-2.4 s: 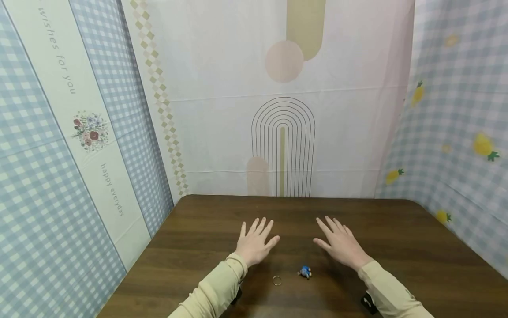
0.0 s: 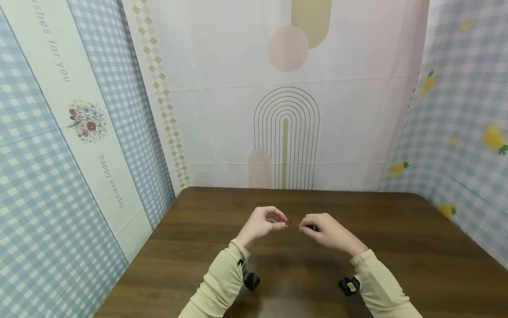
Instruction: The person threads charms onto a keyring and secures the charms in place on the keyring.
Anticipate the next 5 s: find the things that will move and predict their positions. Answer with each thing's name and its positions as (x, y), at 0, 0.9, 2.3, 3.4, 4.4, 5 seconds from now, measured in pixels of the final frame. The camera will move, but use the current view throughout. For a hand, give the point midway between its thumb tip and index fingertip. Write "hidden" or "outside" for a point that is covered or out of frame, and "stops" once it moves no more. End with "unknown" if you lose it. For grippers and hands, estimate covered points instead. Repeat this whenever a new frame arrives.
small blue charm: (313, 228) (307, 220) (309, 219) (301, 227) (298, 231) (298, 233)
right hand: (302, 231) (296, 221) (296, 218) (292, 227) (286, 229) (289, 229)

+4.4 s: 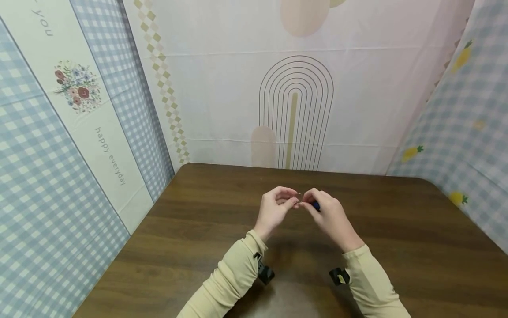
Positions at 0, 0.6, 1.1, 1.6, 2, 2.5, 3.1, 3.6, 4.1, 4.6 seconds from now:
left hand: (299, 197) (301, 196) (302, 195) (303, 190) (302, 193) (302, 197) (299, 198) (301, 192) (302, 193) (308, 203)

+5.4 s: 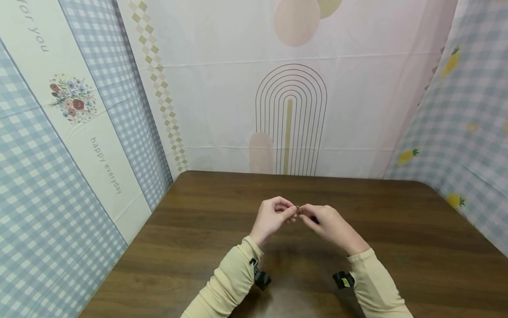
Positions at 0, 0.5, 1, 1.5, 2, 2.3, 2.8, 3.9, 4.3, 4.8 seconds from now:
gold metal keyring: (297, 212) (297, 209) (301, 208) (305, 206) (302, 208) (302, 206) (297, 211) (299, 206) (298, 206) (301, 212)
small blue charm: (314, 218) (316, 215) (321, 212) (324, 207) (323, 209) (322, 210) (318, 217) stops
right hand: (301, 216) (303, 212) (307, 211) (310, 205) (308, 206) (308, 207) (304, 212) (306, 208) (305, 208) (307, 213)

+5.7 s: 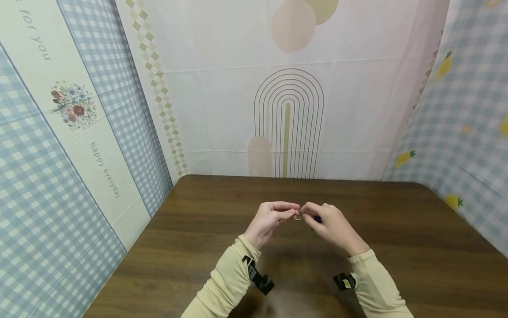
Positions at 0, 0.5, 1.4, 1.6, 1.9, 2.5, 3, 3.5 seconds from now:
gold metal keyring: (298, 216) (299, 212) (297, 211) (296, 214) (297, 210) (298, 211) (298, 216) (293, 238)
small blue charm: (317, 218) (318, 216) (317, 216) (317, 218) (319, 215) (320, 213) (319, 214) (308, 240)
left hand: (299, 209) (300, 207) (297, 204) (298, 207) (297, 204) (297, 202) (299, 208) (295, 232)
right hand: (303, 215) (303, 212) (303, 213) (302, 215) (303, 210) (304, 209) (304, 215) (305, 242)

